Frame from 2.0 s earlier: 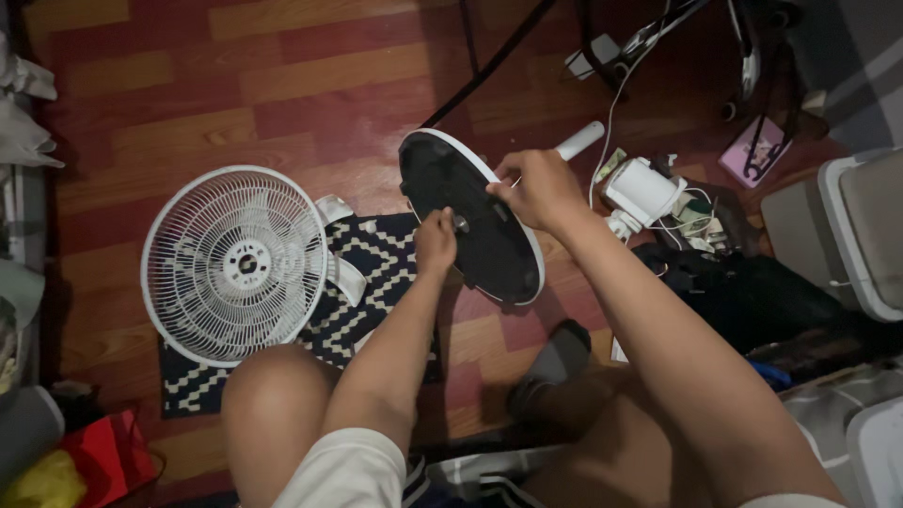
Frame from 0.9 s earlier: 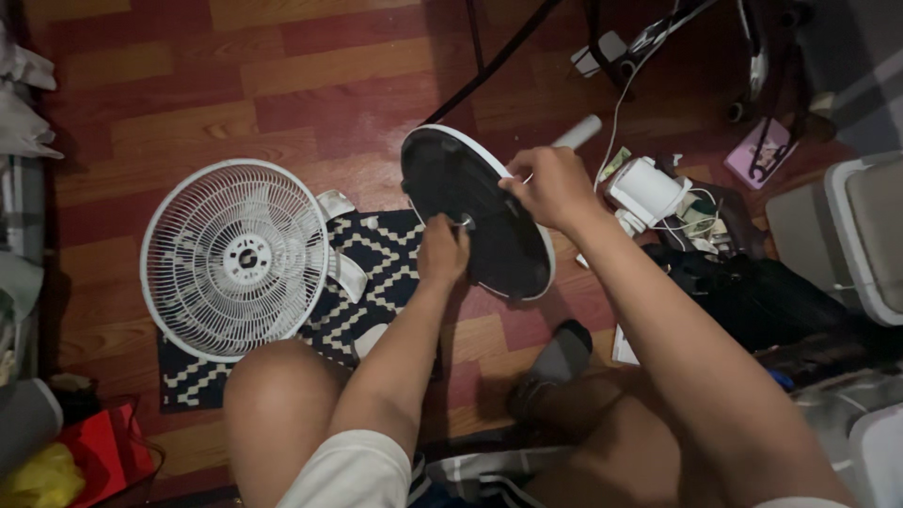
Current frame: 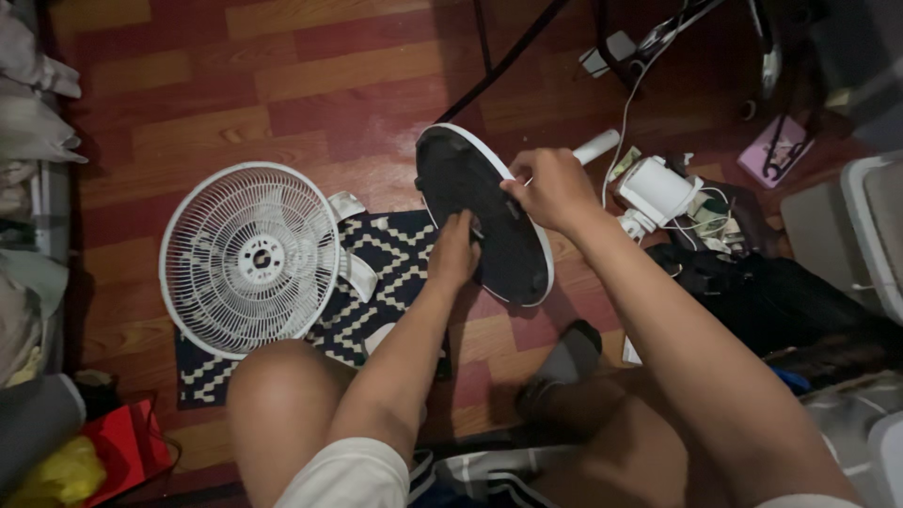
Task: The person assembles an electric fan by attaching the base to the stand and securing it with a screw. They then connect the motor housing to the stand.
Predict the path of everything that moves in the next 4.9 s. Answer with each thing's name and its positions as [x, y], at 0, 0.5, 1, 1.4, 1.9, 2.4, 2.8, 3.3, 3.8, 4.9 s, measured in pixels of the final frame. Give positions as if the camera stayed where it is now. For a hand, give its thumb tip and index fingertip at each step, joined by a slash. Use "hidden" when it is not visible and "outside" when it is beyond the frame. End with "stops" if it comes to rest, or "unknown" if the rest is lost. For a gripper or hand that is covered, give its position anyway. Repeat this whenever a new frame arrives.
left hand: [475, 244]/[470, 217] [468, 215]/[461, 222] [454, 215]/[453, 215] [468, 236]/[456, 232] [469, 224]/[462, 232] [475, 242]/[469, 228] [464, 216]/[459, 221] [458, 220]/[463, 223] [468, 224]/[468, 230] [462, 212]/[455, 215]

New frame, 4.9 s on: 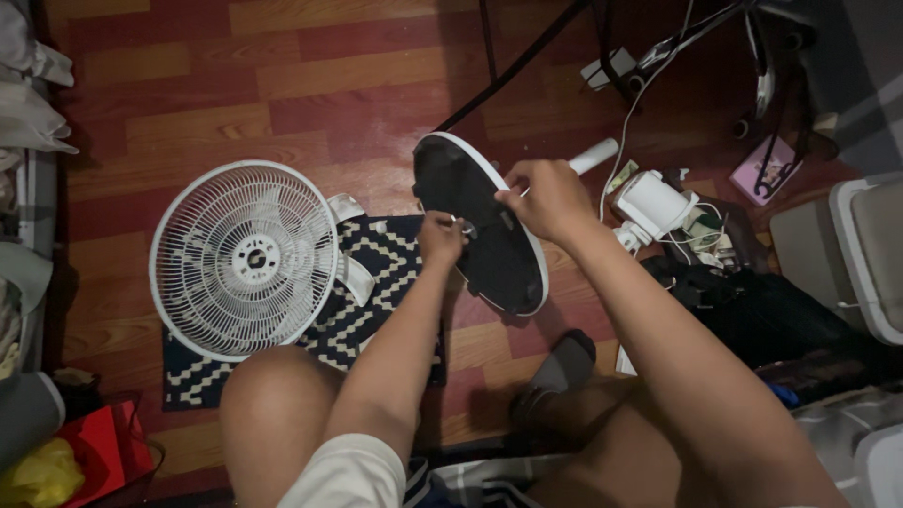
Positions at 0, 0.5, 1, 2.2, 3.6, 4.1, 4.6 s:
left hand: [460, 219]/[452, 222] [468, 237]/[460, 227] [467, 230]/[458, 227] [457, 224]/[461, 225] [472, 232]/[466, 231] [457, 219]/[450, 217] [466, 234]/[461, 223]

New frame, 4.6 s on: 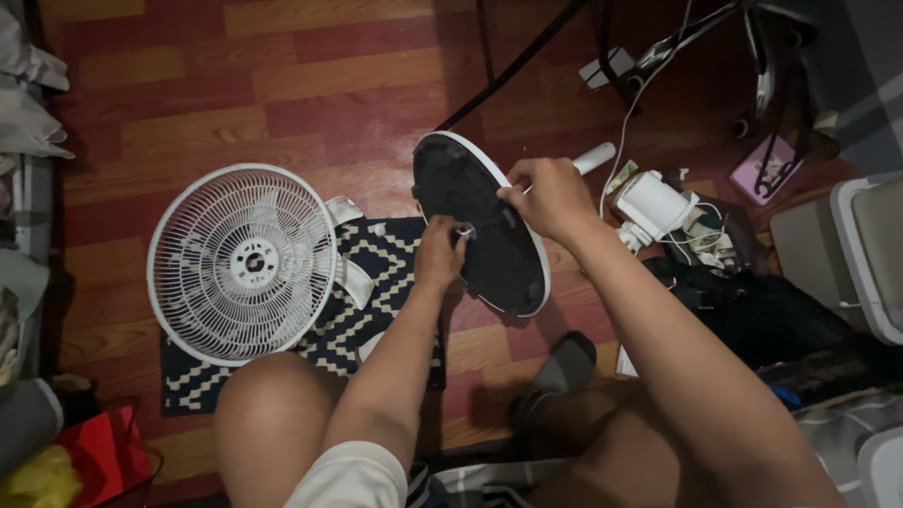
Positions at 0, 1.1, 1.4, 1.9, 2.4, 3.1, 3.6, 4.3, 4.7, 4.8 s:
round white fan base with black underside: [481, 223] [483, 226] [482, 226] [482, 224] [481, 224] [476, 226] [472, 224] [463, 211] [458, 239] [458, 250]
white fan stand pole: [586, 161] [588, 168] [588, 166] [586, 165] [588, 166] [583, 165] [577, 161] [558, 151] [552, 181] [560, 190]
metal base screw: [466, 231] [468, 234] [466, 232] [460, 235] [456, 234] [444, 250] [429, 264] [406, 255] hidden hidden
left hand: [465, 236]/[459, 226] [460, 240]/[462, 234] [461, 225]/[452, 230] [446, 221]/[456, 228] [437, 225]/[448, 231] [431, 232]/[439, 236] [423, 251]/[427, 254] [409, 254]/[405, 252] [420, 177]/[423, 197] [435, 194]/[428, 209]
right hand: [503, 195]/[512, 187] [503, 195]/[513, 186] [503, 195]/[512, 188] [501, 194]/[510, 186] [499, 193]/[510, 184] [495, 190]/[506, 183] [487, 188]/[497, 179] [474, 192]/[489, 186] [451, 209]/[463, 198] [446, 224]/[457, 210]

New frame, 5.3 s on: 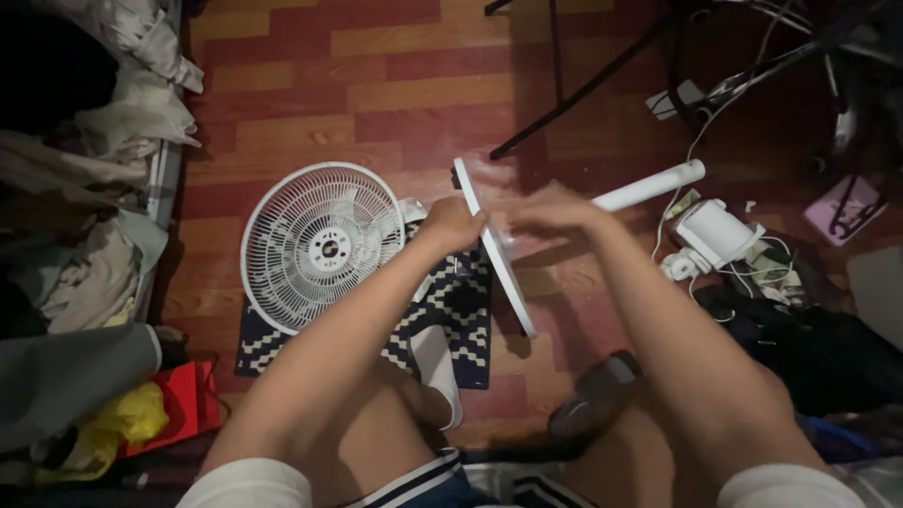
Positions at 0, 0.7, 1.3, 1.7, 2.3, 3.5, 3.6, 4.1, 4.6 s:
round white fan base with black underside: [495, 248] [493, 231] [489, 232] [488, 235] [480, 235] [482, 239] [479, 241] [464, 235] [491, 248]
white fan stand pole: [618, 199] [598, 203] [599, 197] [602, 188] [608, 197] [653, 165] [647, 187] [622, 216] [716, 142]
left hand: [486, 215]/[470, 221] [495, 204]/[474, 204] [486, 202]/[472, 204] [484, 202]/[471, 205] [476, 199]/[464, 202] [475, 204]/[468, 202] [471, 205]/[465, 202] [435, 191]/[429, 187] [483, 208]/[476, 207]
right hand: [517, 221]/[511, 221] [560, 200]/[555, 218] [557, 196]/[552, 213] [554, 191]/[547, 208] [574, 195]/[568, 207] [604, 176]/[598, 189] [587, 194]/[588, 201] [550, 222]/[557, 228] [633, 215]/[643, 198]

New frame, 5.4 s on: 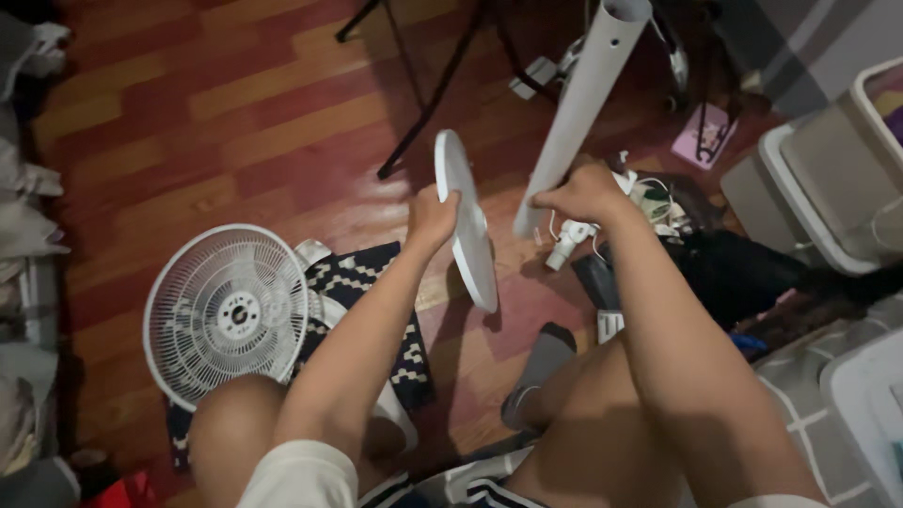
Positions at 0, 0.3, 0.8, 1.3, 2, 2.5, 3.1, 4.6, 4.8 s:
round white fan base with black underside: [468, 222] [443, 234] [436, 260] [448, 252] [449, 240] [455, 239] stops
white fan stand pole: [576, 116] [566, 117] [474, 172] [487, 219] [497, 220] [505, 220] [524, 221] [523, 264] [523, 264]
left hand: [455, 189]/[453, 192] [405, 223]/[396, 231] [385, 281]/[371, 298] [394, 281]/[379, 304] [404, 278]/[397, 283] [398, 282]/[393, 289] [425, 256]/[409, 238] [405, 216]/[387, 176] [393, 224]/[385, 185]
right hand: [538, 200]/[550, 177] [538, 200]/[548, 178] [508, 238]/[519, 210] [498, 267]/[517, 260] [497, 266]/[516, 263] [501, 265]/[519, 265] [517, 258]/[542, 255] [552, 151]/[538, 138] [555, 175]/[536, 150]

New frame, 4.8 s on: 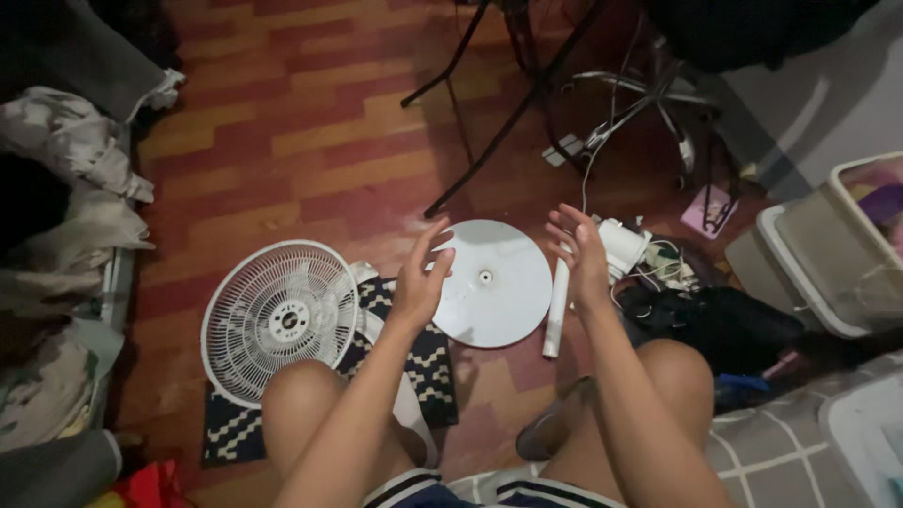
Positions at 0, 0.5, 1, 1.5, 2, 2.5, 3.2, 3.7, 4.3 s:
white fan stand pole: [559, 294] [559, 294] [559, 294] [559, 294] [548, 266] [548, 253] [510, 185] [476, 180] [511, 198]
left hand: [449, 255]/[443, 224] [435, 240]/[438, 217] [442, 236]/[447, 213] [478, 255]/[472, 235] [475, 272]/[467, 250] [465, 274]/[458, 251] [447, 277]/[439, 258] [446, 277]/[438, 257] [438, 267]/[440, 250]
right hand: [583, 230]/[566, 210] [582, 222]/[569, 199] [584, 220]/[569, 198] [549, 241]/[551, 240] [541, 278]/[560, 271] [540, 268]/[565, 270] [536, 240]/[542, 224] [508, 227]/[520, 217] [565, 208]/[566, 218]

